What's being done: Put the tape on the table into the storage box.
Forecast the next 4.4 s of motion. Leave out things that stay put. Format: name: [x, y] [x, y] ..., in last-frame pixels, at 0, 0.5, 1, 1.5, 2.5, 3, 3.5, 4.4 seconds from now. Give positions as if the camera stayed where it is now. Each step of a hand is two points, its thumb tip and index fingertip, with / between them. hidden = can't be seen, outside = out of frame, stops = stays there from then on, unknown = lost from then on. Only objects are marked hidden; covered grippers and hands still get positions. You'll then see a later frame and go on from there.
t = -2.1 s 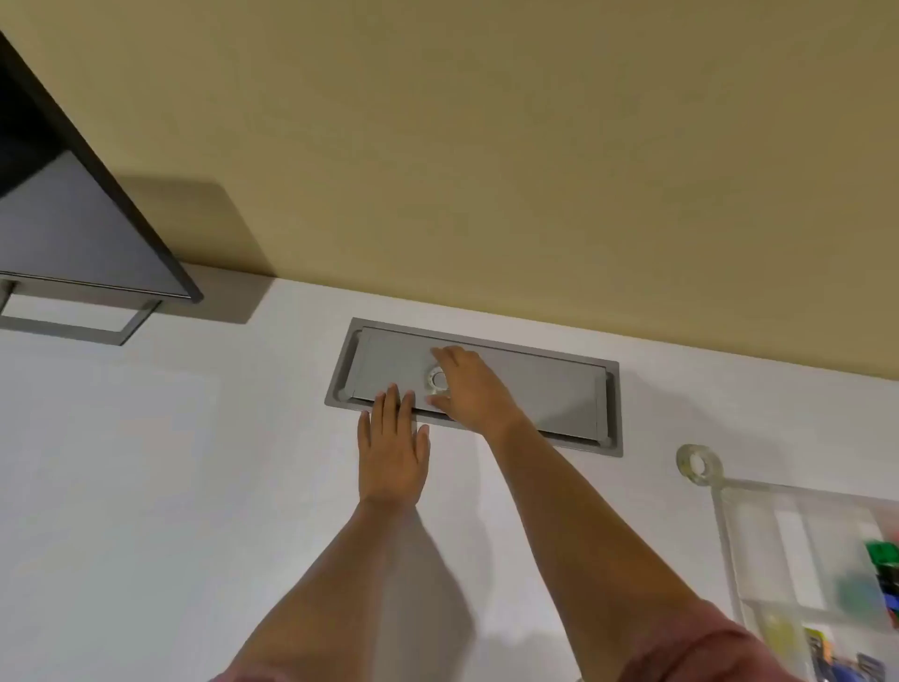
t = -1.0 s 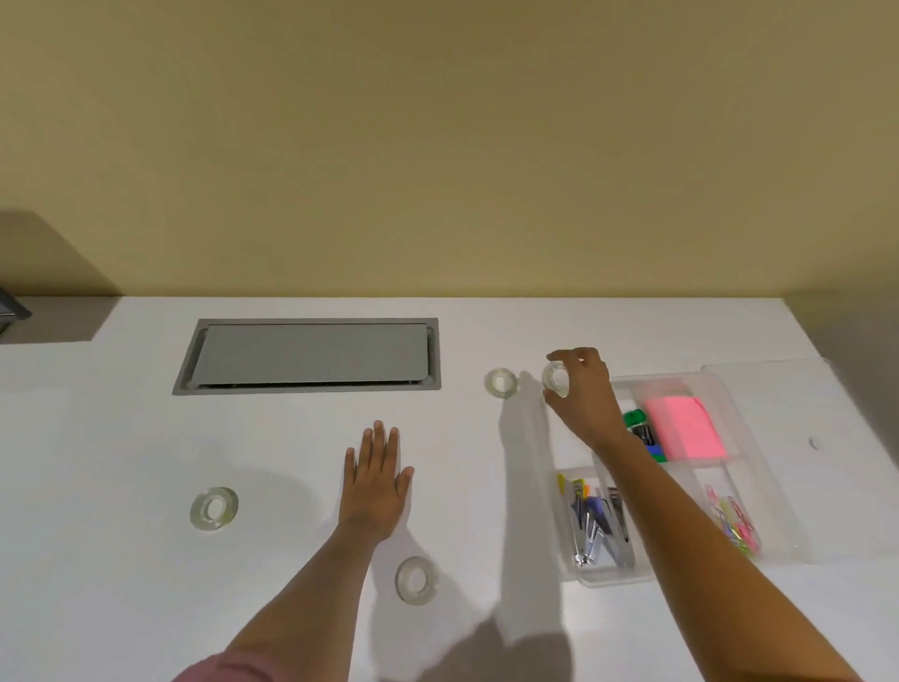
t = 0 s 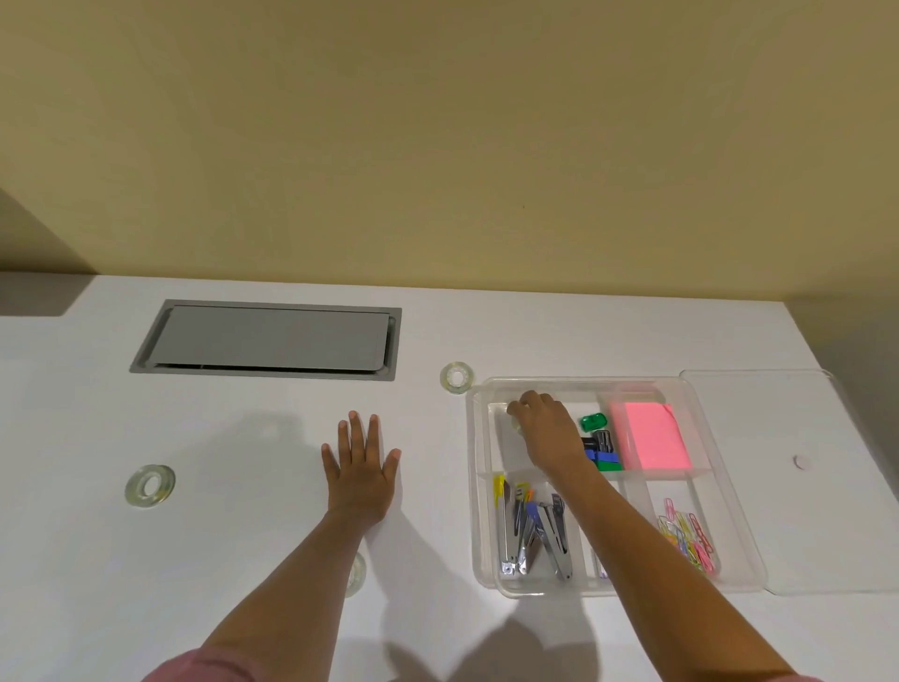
clear tape roll: [457, 377] [457, 377] [451, 376] [528, 415] [527, 423] stops
clear tape roll: [351, 572] [351, 572] [351, 572] [351, 572] [351, 572] [351, 572] [348, 566] [356, 537]
left hand: [392, 448]/[367, 412] [391, 448]/[367, 413] [390, 451]/[366, 411] [391, 449]/[368, 413] [393, 450]/[368, 414] [354, 493]/[345, 451] [275, 595]/[293, 516] [248, 631]/[275, 537]
right hand: [534, 426]/[512, 401] [472, 376]/[466, 360] [453, 375]/[454, 361] [529, 417]/[538, 397] [538, 432]/[523, 402] [476, 445]/[469, 415] [354, 551]/[359, 517] [346, 546]/[351, 501]

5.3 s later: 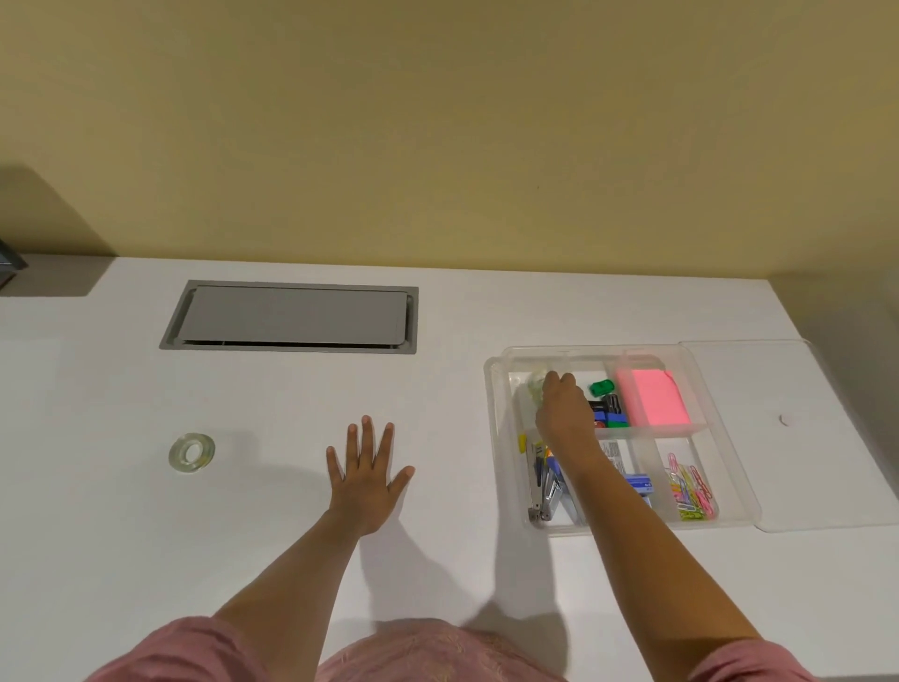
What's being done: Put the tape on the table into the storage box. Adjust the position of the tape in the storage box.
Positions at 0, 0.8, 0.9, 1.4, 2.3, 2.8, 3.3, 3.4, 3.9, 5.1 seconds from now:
clear tape roll: [541, 389] [547, 413] stops
clear tape roll: [191, 451] [191, 451] [191, 451] [191, 451] [186, 455] [204, 416] [305, 377] [343, 372] [520, 375] [553, 402]
left hand: [406, 465]/[375, 423] [373, 485]/[360, 434] [344, 499]/[340, 444] [214, 547]/[223, 485] [151, 477]/[147, 440] [154, 474]/[146, 439] [185, 472]/[167, 438] [218, 472]/[198, 437] unknown
right hand: [555, 404]/[553, 381] [505, 389]/[504, 375] [461, 401]/[461, 384] [323, 434]/[324, 413] [184, 474]/[172, 435] [192, 430]/[191, 397] [304, 388]/[300, 355] [337, 384]/[334, 350] [521, 388]/[517, 357] [586, 376]/[575, 365]

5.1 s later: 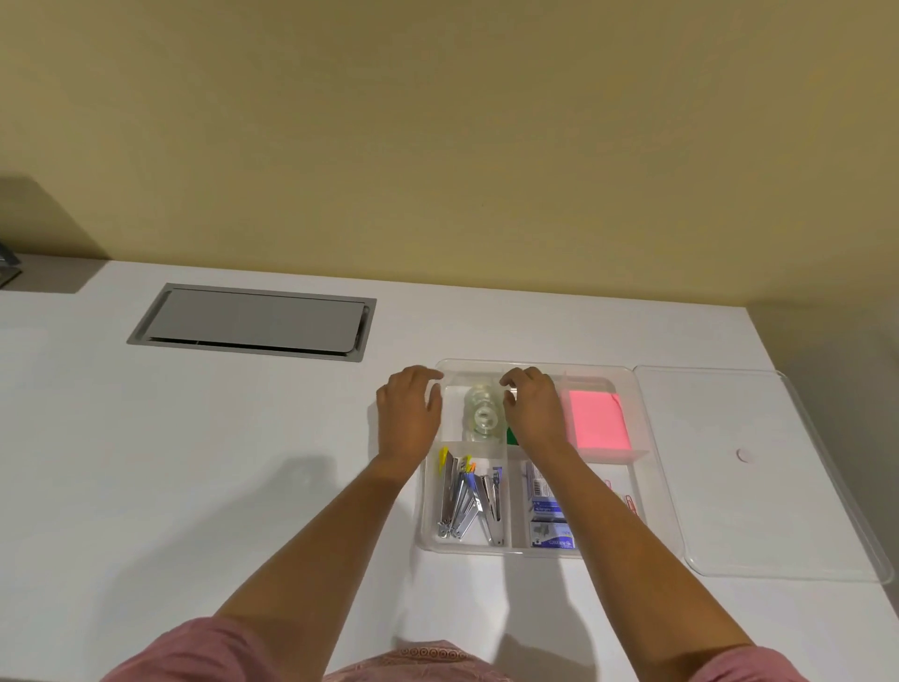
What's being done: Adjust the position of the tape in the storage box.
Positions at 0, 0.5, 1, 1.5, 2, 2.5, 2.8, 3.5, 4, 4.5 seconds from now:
clear tape roll: [482, 399] [482, 399] [482, 399] [475, 394] [465, 381] [464, 384] [466, 389] [476, 400] [486, 400] [484, 398]
clear tape roll: [483, 416] [483, 416] [483, 416] hidden hidden hidden hidden [514, 389] stops
left hand: [435, 386]/[441, 376] [476, 392]/[481, 381] [466, 396]/[480, 383] [448, 396]/[469, 370] [439, 373]/[457, 348] [449, 374]/[463, 355] [444, 385]/[461, 372] [470, 400]/[468, 382] [488, 407]/[491, 376] [461, 402]/[477, 381]
right hand: [516, 392]/[509, 381] [520, 400]/[513, 388] [525, 405]/[516, 392] [528, 395]/[519, 381] [485, 394]/[479, 386] [479, 407]/[480, 411] [501, 394]/[500, 398] [529, 376]/[531, 374] stops

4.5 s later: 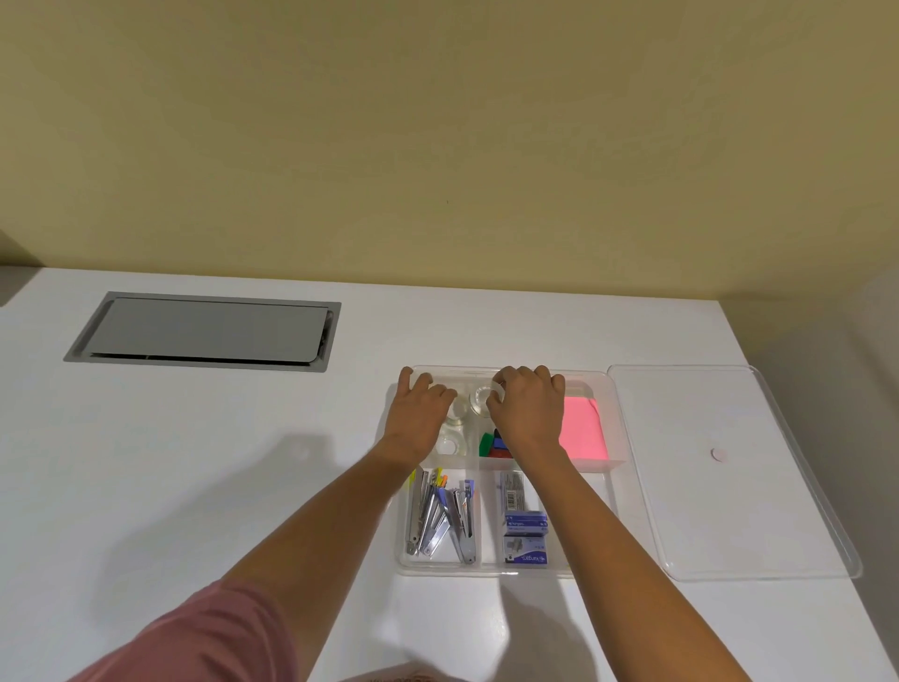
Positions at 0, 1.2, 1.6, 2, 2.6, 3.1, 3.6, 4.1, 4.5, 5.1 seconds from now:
clear tape roll: [455, 406] hidden [431, 411] [431, 411] [465, 402] [451, 412] [451, 412] [453, 408] [452, 406] hidden
clear tape roll: [487, 398] [458, 398] [431, 377] [430, 381] [436, 425] [436, 427] [436, 429] [435, 431] [437, 438] hidden
left hand: [431, 412]/[448, 388] [454, 389]/[448, 387] [418, 361]/[416, 360] [415, 364]/[415, 363] [429, 404]/[418, 412] [409, 417]/[414, 420] [408, 408]/[413, 405] [417, 411]/[415, 415] [422, 418]/[422, 416] [421, 422]/[430, 407]
right hand: [502, 386]/[503, 381] [465, 393]/[471, 385] [457, 423]/[461, 422] [449, 428]/[451, 427] [459, 402]/[480, 403] [463, 413]/[469, 414] [474, 415]/[469, 418] [488, 409]/[476, 407] [486, 407]/[470, 403] [463, 424]/[464, 425]

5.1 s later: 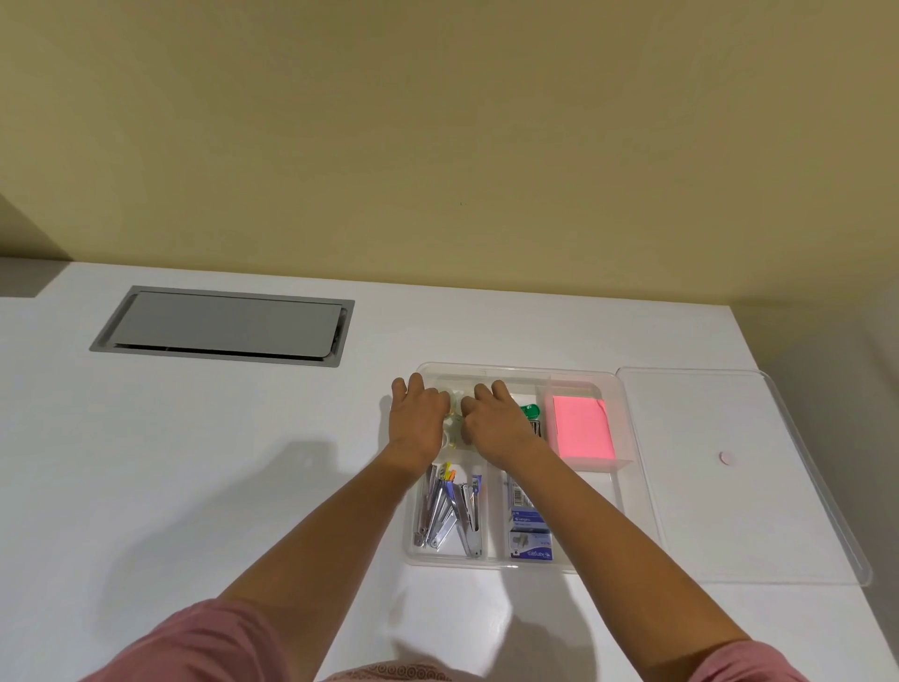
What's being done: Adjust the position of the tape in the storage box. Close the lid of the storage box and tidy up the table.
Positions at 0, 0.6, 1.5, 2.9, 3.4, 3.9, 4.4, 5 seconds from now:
clear plastic box lid: [726, 457] [726, 457] [726, 457] [726, 457] [733, 459] [751, 436] [810, 328] [625, 363]
left hand: [430, 417]/[440, 403] [431, 413]/[444, 391] [431, 413]/[441, 391] [523, 409]/[541, 374] [676, 467]/[655, 436] [698, 428]/[658, 409] [719, 309]/[657, 278] [489, 222]/[472, 220]
right hand: [472, 420]/[473, 421] [476, 395]/[467, 391] [468, 408]/[469, 400] [646, 421]/[636, 401] [831, 478]/[831, 459] [857, 468]/[836, 436] [884, 356]/[856, 332] [810, 281]/[853, 209]

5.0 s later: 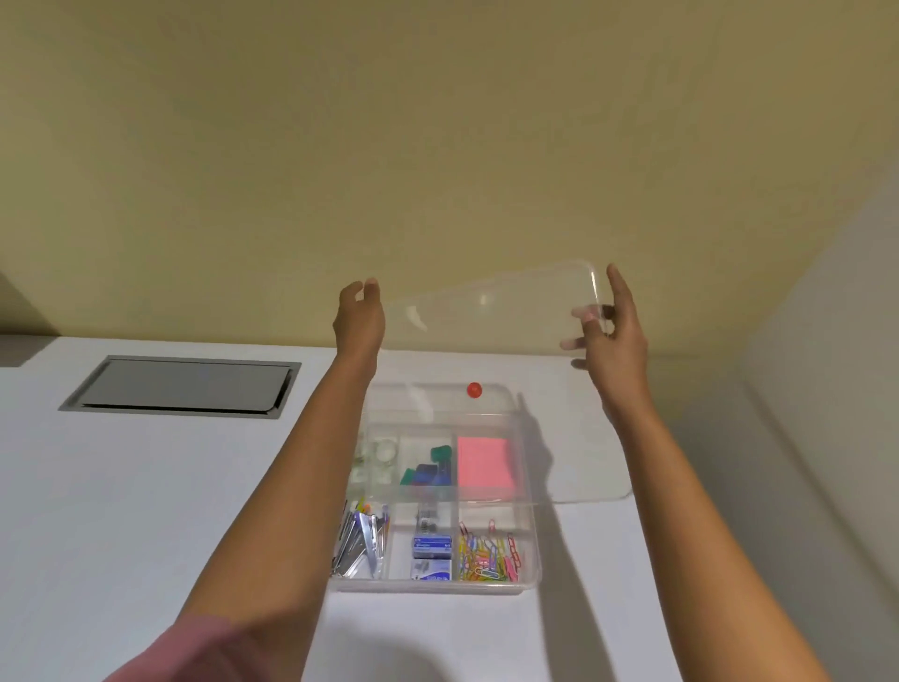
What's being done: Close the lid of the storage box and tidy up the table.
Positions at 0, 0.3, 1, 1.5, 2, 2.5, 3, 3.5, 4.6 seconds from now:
clear plastic box lid: [475, 389] [424, 424] [428, 494] [428, 489] [429, 493] [429, 491] [429, 487] stops
left hand: [367, 287]/[363, 288] [333, 365]/[320, 361] [337, 432]/[330, 434] [337, 421]/[333, 426] [338, 417]/[344, 438] [338, 416]/[345, 440] [329, 451]/[333, 461] [316, 503]/[318, 525] [308, 568]/[312, 577]
right hand: [590, 321]/[606, 271] [540, 394]/[534, 358] [516, 435]/[526, 425] [512, 416]/[514, 421] [508, 417]/[512, 430] [510, 416]/[515, 429] [516, 454]/[522, 458] [524, 513]/[532, 517] [535, 559]/[532, 561]

